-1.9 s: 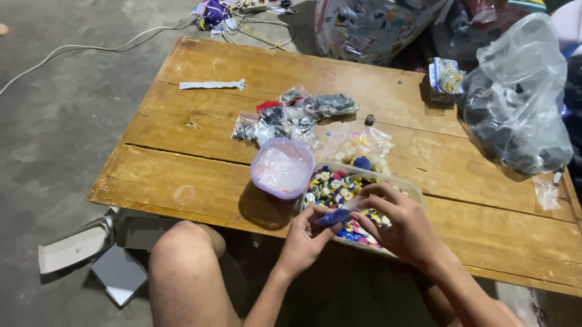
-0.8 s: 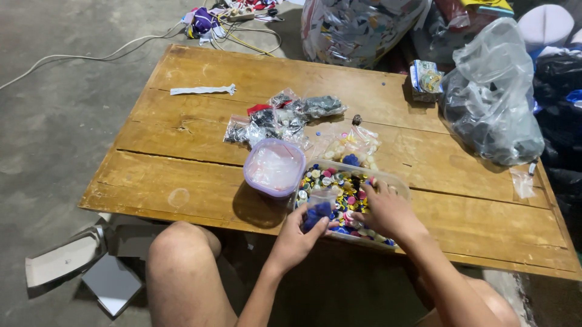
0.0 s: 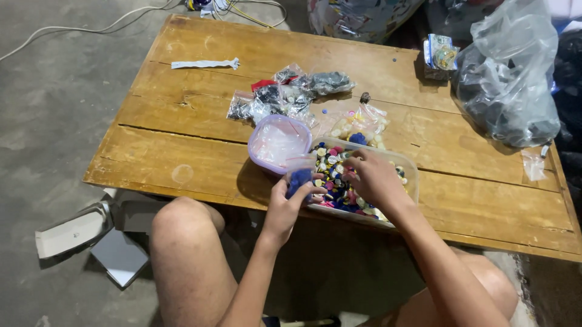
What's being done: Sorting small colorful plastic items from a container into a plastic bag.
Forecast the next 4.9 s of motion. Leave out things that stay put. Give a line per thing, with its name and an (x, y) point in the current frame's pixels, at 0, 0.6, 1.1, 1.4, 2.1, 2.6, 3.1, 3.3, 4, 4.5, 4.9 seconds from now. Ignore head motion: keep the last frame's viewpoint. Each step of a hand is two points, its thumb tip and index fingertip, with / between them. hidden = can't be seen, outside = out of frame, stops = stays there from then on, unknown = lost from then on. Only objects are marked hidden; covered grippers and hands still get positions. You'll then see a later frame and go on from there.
small clear bag of blue buttons: (299, 179) (302, 179) (306, 184) (306, 183) (311, 182) (316, 186) (310, 183) (311, 183) (318, 180) (312, 188) (309, 186)
left hand: (311, 182)/(313, 171) (294, 168)/(307, 158) (299, 169)/(313, 163) (299, 169)/(317, 164) (320, 181)/(321, 162) (332, 196)/(324, 162) (308, 176)/(324, 165) (319, 181)/(324, 164) (326, 182)/(328, 162) (334, 195)/(324, 162) (331, 191)/(318, 163)
right hand: (347, 176)/(345, 167) (346, 178)/(347, 177) (339, 188)/(340, 182) (339, 187)/(340, 183) (341, 184)/(343, 184) (346, 178)/(346, 178) (346, 169)/(343, 165) (349, 168)/(344, 164) (347, 179)/(344, 176) stops

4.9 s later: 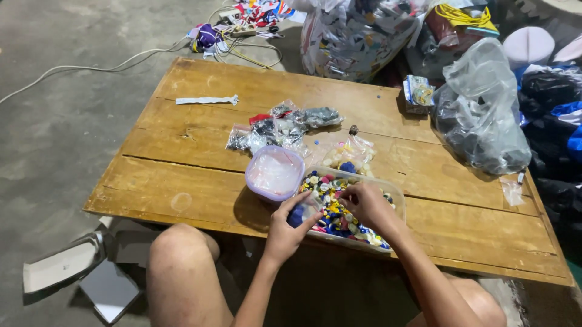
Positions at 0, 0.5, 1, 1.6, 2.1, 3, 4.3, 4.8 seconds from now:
small clear bag of blue buttons: (303, 212) (297, 211) (301, 209) (305, 214) (307, 214) (315, 207) (296, 209) (295, 209)
left hand: (323, 216)/(311, 190) (284, 193)/(307, 188) (313, 206)/(311, 190) (321, 214)/(312, 189) (325, 218)/(314, 191) (322, 218)/(317, 207) (291, 192)/(306, 191) (290, 193)/(303, 189)
right hand: (339, 204)/(337, 200) (341, 187)/(337, 184) (345, 192)/(341, 184) (343, 195)/(343, 182) (320, 200)/(321, 192) (328, 197)/(325, 178) (332, 203)/(331, 201) (333, 196)/(330, 191)

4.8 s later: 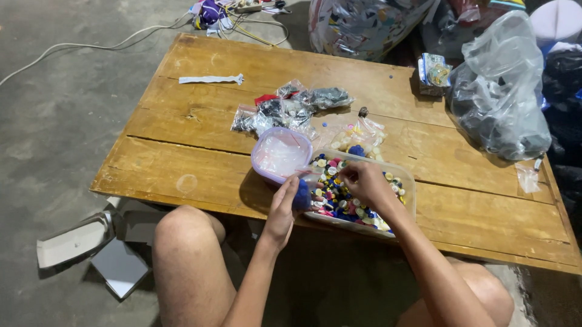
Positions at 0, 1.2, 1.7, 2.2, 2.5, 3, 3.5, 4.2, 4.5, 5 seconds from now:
small clear bag of blue buttons: (303, 193) (304, 193) (303, 194) (321, 194) (321, 199) (301, 190) (299, 191) (299, 191) (301, 191) (305, 194)
left hand: (297, 176)/(311, 172) (300, 179)/(314, 172) (294, 178)/(312, 172) (321, 189)/(328, 177) (319, 186)/(331, 180) (310, 184)/(311, 172) (309, 185)/(310, 173) (308, 186)/(310, 177) (304, 183)/(309, 175) (301, 181)/(311, 171)
right hand: (341, 179)/(338, 174) (336, 176)/(341, 174) (340, 170)/(344, 167) (345, 182)/(346, 175) (339, 189)/(331, 186) (341, 192)/(337, 185) (339, 186)/(336, 184) (330, 189)/(327, 182) (334, 185)/(332, 179) (335, 197)/(329, 192)

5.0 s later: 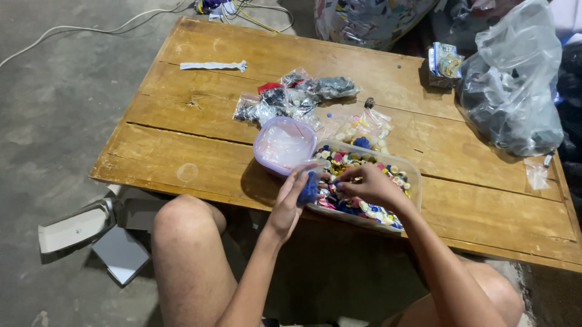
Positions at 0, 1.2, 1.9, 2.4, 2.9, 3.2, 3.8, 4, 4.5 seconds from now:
blue plastic button: hidden hidden hidden hidden hidden hidden (335, 178) (337, 170) (341, 166)
left hand: (305, 172)/(316, 162) (326, 188)/(322, 168) (318, 183)/(312, 160) (320, 187)/(308, 161) (319, 182)/(310, 163) (317, 180)/(309, 164) (317, 178)/(314, 163) (306, 171)/(316, 163) (314, 173)/(322, 166)
right hand: (339, 189)/(333, 185) (346, 159)/(341, 155) (340, 204)/(338, 199) (336, 201)/(330, 193) (334, 202)/(331, 198) (335, 198)/(331, 195) (333, 185)/(331, 178) (335, 173)/(333, 169) (341, 169)/(340, 164)

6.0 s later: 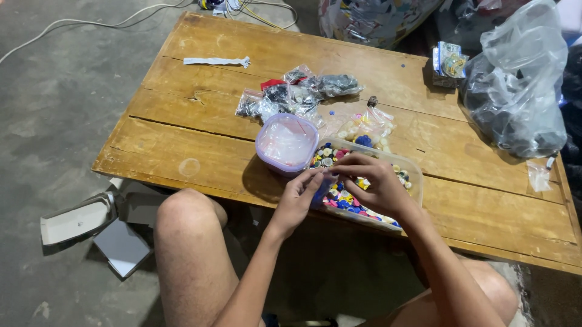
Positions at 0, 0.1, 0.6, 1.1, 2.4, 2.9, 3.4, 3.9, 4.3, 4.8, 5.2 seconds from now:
small clear bag of blue buttons: (321, 189) (321, 191) (321, 194) (324, 179) (323, 178) (324, 183) (338, 153) (346, 116) (325, 124) stops
empty small clear zip bag: hidden hidden hidden hidden hidden hidden hidden hidden hidden (283, 141) (323, 136)
left hand: (323, 175)/(334, 169) (322, 173)/(334, 170) (323, 170)/(339, 169) (335, 188)/(331, 181) (325, 176)/(323, 161) (311, 169)/(315, 165) (332, 137)/(334, 137) (298, 163)/(297, 144) (300, 153)/(299, 146) (291, 132)/(291, 130) (315, 138)/(317, 136)
right hand: (342, 175)/(330, 169) (342, 177)/(330, 169) (339, 170)/(330, 162) (341, 160)/(345, 141) (322, 190)/(324, 181) (335, 166)/(332, 164) (357, 137)/(354, 137) (368, 113)/(366, 113) (359, 129)/(358, 130) (350, 144)/(346, 147) (316, 158)/(320, 153)

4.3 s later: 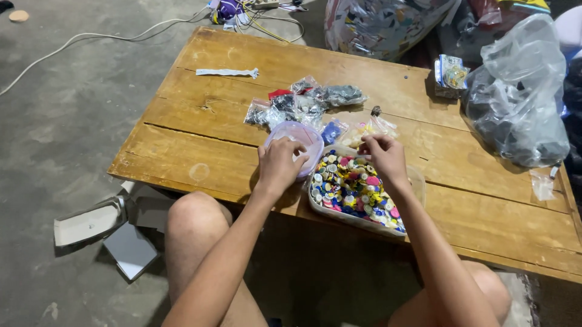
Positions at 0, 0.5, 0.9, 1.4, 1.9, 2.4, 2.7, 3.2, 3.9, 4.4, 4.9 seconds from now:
empty small clear zip bag: hidden (289, 147) (328, 143) (327, 142) (334, 165) (350, 174) (349, 170) (335, 173) (332, 162) (330, 159) (322, 152)
left hand: (306, 159)/(304, 153) (297, 139)/(297, 137) (320, 144)/(322, 143) (321, 140)/(317, 131) (337, 155)/(342, 160) (340, 167)/(339, 158) (341, 157)/(340, 153) (348, 159)/(353, 163) (338, 180)/(341, 145) (344, 167)/(336, 153) (334, 152)/(331, 156)
right hand: (363, 136)/(361, 138) (354, 151)/(350, 154) (321, 163)/(324, 158) (333, 162)/(338, 151) (341, 168)/(339, 160) (346, 160)/(342, 151) (350, 154)/(347, 154) (344, 162)/(342, 157) (349, 159)/(344, 157) (356, 151)/(343, 143) (344, 197)/(342, 190)

